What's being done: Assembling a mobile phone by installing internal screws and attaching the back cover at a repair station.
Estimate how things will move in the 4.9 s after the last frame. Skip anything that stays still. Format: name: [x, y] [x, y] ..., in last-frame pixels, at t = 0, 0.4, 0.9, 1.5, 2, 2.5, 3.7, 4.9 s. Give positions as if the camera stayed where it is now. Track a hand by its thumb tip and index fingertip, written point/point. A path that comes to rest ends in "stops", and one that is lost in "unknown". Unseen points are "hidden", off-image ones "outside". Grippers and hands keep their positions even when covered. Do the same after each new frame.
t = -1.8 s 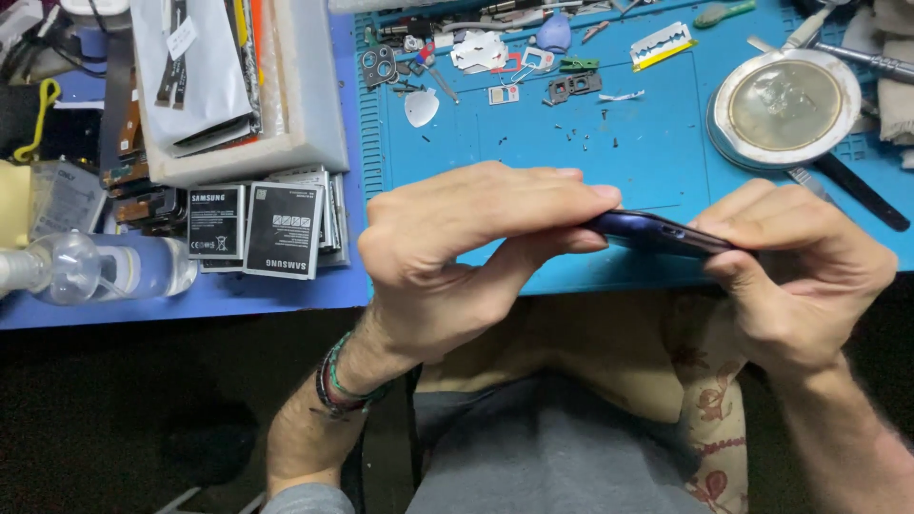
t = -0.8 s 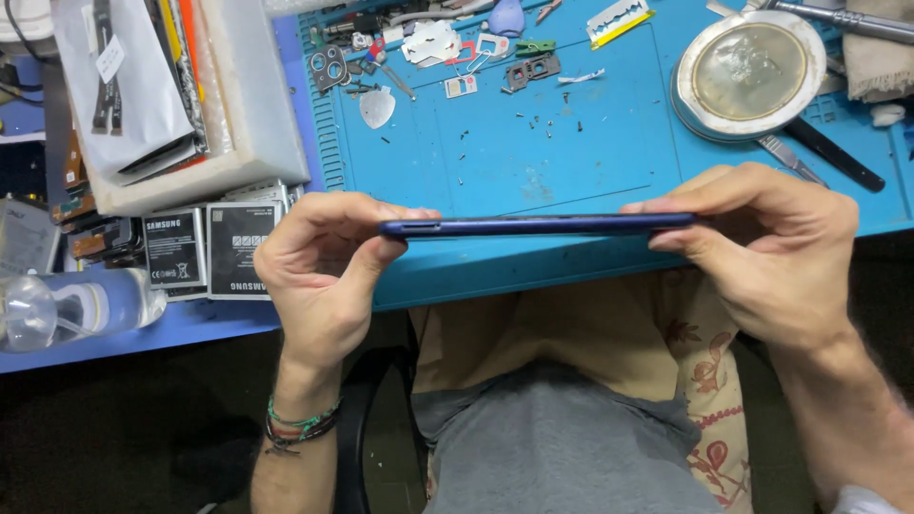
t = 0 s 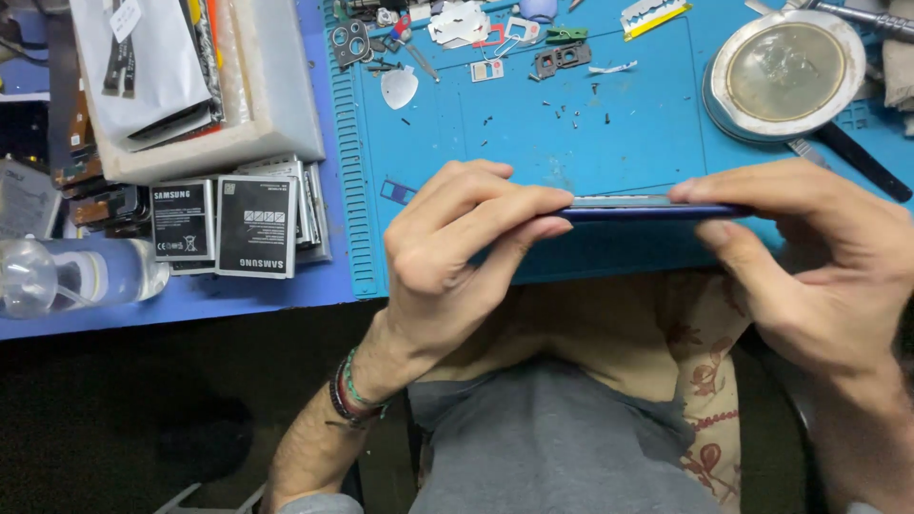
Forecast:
dark blue smartphone: [617, 211] [608, 220] [598, 217] [665, 158] [617, 212] [497, 199] [608, 220] [621, 180]
left hand: [562, 216]/[562, 203] [573, 217]/[573, 212] [569, 218]/[569, 210] [533, 189]/[540, 172] [524, 208]/[556, 202] [439, 230]/[401, 203] [578, 226]/[572, 216] [535, 201]/[531, 161]
right hand: [693, 215]/[693, 196] [619, 222]/[635, 205] [622, 221]/[641, 202] [730, 163]/[765, 143] [632, 221]/[643, 184] [593, 194]/[584, 179] [620, 226]/[641, 204] [698, 198]/[730, 169]

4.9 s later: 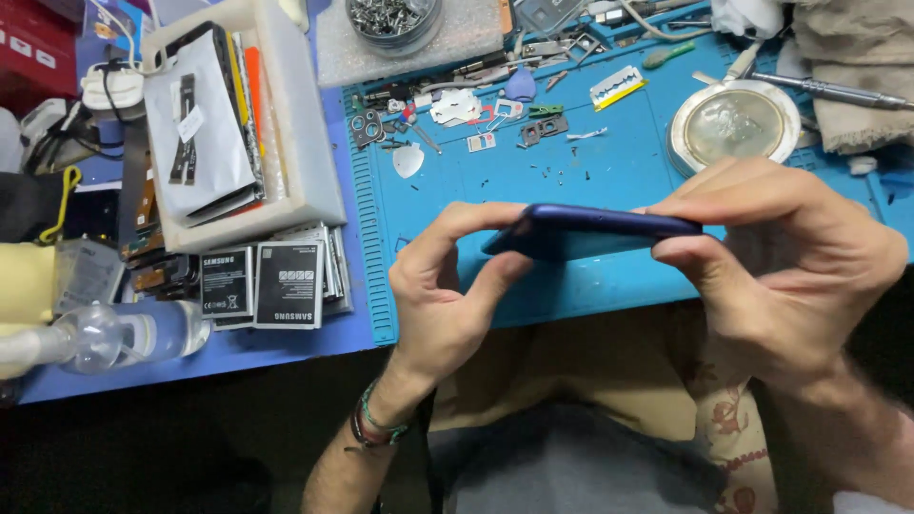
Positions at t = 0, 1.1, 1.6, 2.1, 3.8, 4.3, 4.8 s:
dark blue smartphone: [588, 228] [598, 235] [561, 224] [601, 257] [575, 251] stops
left hand: [523, 250]/[517, 217] [491, 242]/[482, 267] [472, 244]/[472, 282] [474, 287]/[449, 240] [522, 290]/[494, 241] [509, 276]/[490, 239] [490, 274]/[473, 260]
right hand: [655, 240]/[680, 215] [620, 194]/[605, 171] [578, 303]/[563, 172] [656, 292]/[591, 241] unknown

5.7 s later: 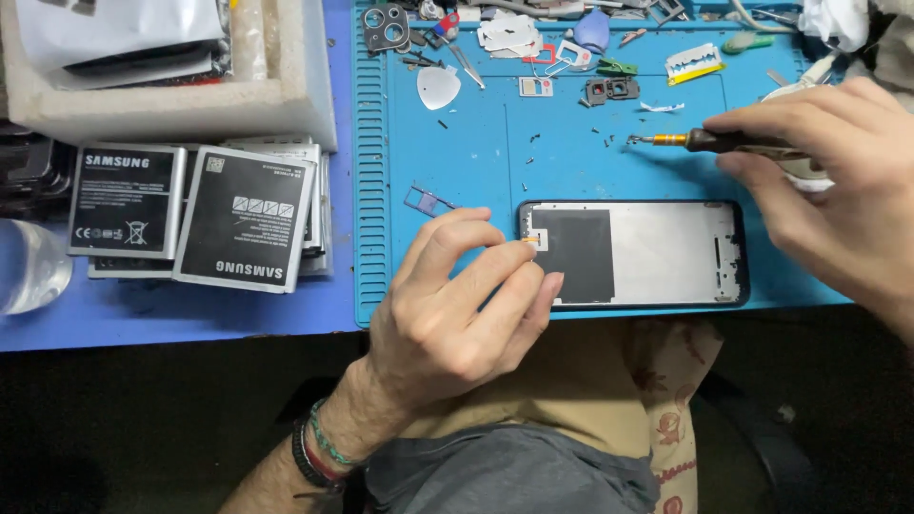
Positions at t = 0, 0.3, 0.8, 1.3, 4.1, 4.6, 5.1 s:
precision screwdriver with gold collar: [721, 141] [692, 136] [679, 108] [628, 124] hidden outside hidden
bunch of tiny screws: [617, 141] [609, 138] [592, 108] [545, 133] hidden hidden hidden
left hand: [555, 273]/[522, 280] [552, 276]/[518, 283] [550, 272]/[517, 280] [551, 284]/[502, 308] unknown
right hand: [724, 147]/[713, 118] [699, 140]/[681, 119] [692, 115]/[679, 90] [635, 130]/[619, 106] unknown

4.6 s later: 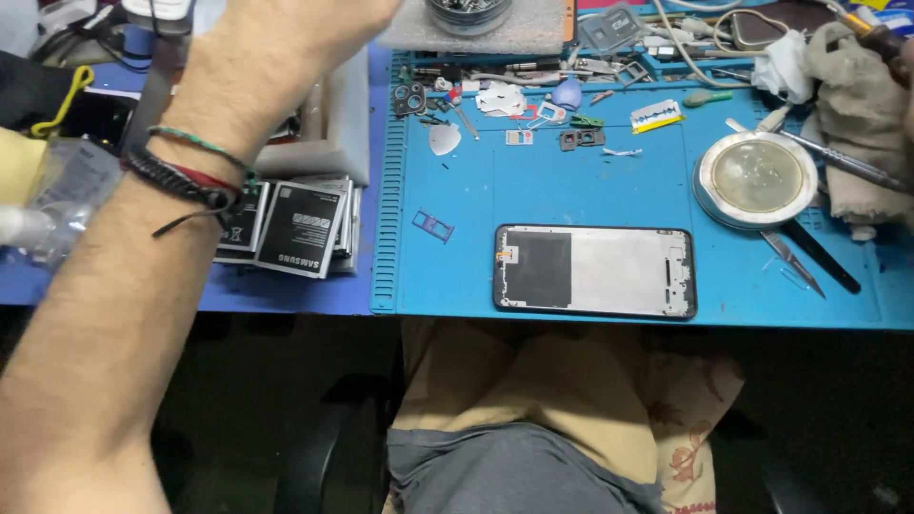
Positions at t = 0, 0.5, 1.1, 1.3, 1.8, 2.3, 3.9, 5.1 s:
round metal tin lid with clear window: [756, 178] [760, 195] [800, 20] [668, 6] outside [603, 232] [603, 216] hidden
round tin of screws: [467, 11] outside outside [605, 23] [645, 12] [572, 242] [588, 263] hidden
right hand: [906, 42]/[865, 53] [726, 245]/[759, 129] [761, 138]/outside [654, 115]/outside [657, 12]/outside [581, 307]/[566, 166] [586, 275]/[562, 193] unknown

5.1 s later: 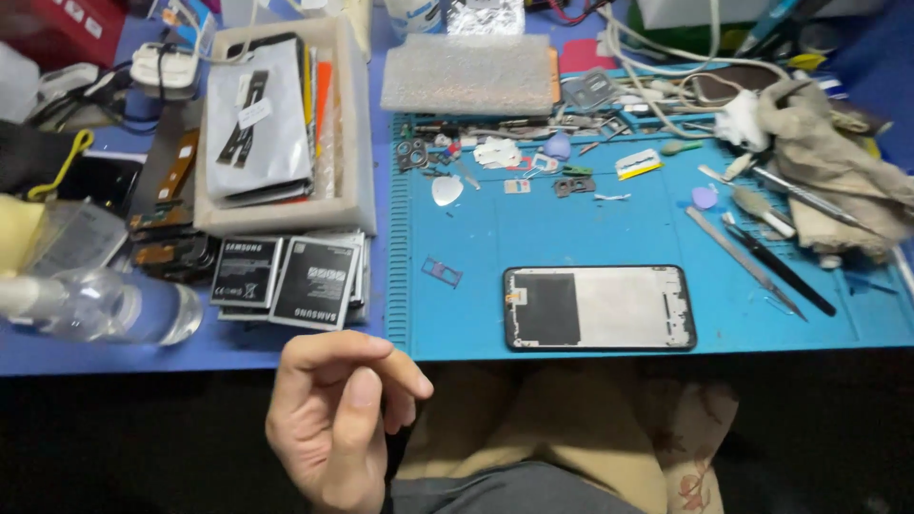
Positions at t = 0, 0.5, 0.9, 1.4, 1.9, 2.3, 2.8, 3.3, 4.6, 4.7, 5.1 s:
dark blue smartphone: [598, 308] [598, 308] [598, 308] [598, 308] [598, 308] [598, 308] [598, 315] [626, 336] [621, 322] [618, 319] [583, 324]
blue SIM card tray: [441, 271] [441, 271] [429, 271] [447, 290] [446, 286] [504, 279] [639, 255] hidden hidden hidden hidden
left hand: [370, 377]/[378, 353] [410, 292]/[412, 280] [412, 281]/[414, 288] [402, 253]/[422, 243] [407, 295]/[424, 326] [483, 285]/[493, 275] [545, 376]/[519, 260] [530, 354]/[516, 316] [527, 320]/[511, 278] [527, 323]/[519, 285] [515, 308]/[519, 302]

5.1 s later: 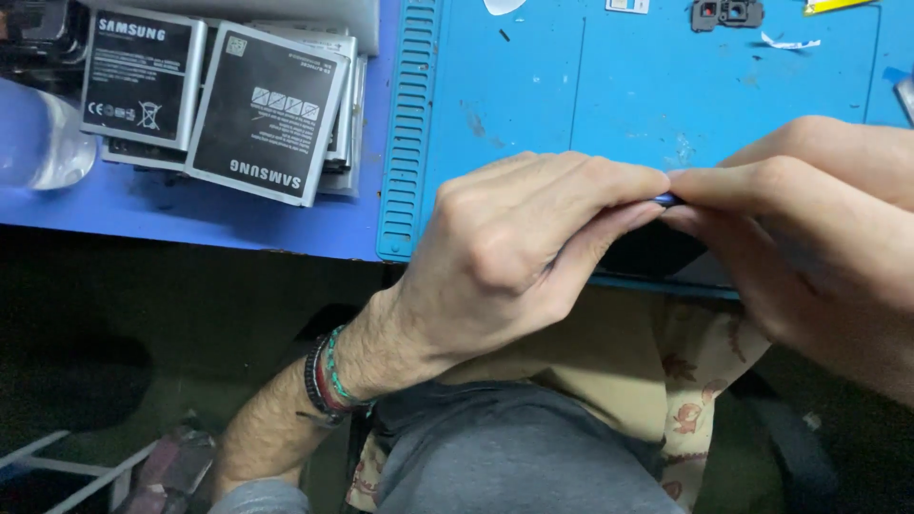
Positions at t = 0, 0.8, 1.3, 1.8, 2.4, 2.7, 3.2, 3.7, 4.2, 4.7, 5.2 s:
dark blue smartphone: [685, 240] [741, 246] [752, 248] [753, 246] [851, 62] [796, 70] [818, 131] [720, 218] [737, 231] [729, 221] [723, 222]
blue SIM card tray: hidden hidden hidden hidden hidden hidden hidden hidden [851, 194] [900, 207] [863, 237]
left hand: [650, 206]/[659, 196] [682, 209]/[691, 207] [662, 212]/[704, 204] [671, 213]/[720, 172] [737, 226]/[735, 46] [723, 164]/[750, 57] [819, 152]/[852, 101] [775, 219]/[782, 162] [726, 230]/[712, 209] [716, 225]/[693, 200] [720, 227]/[696, 202]
right hand: [672, 203]/[663, 185] [800, 252]/[794, 194] [802, 253]/[794, 187] [837, 246]/[753, 207] outside [857, 106]/[861, 87] [790, 209]/[807, 178] [803, 246]/[777, 233] [848, 218]/[835, 161] outside/[909, 181] [908, 233]/[888, 202]

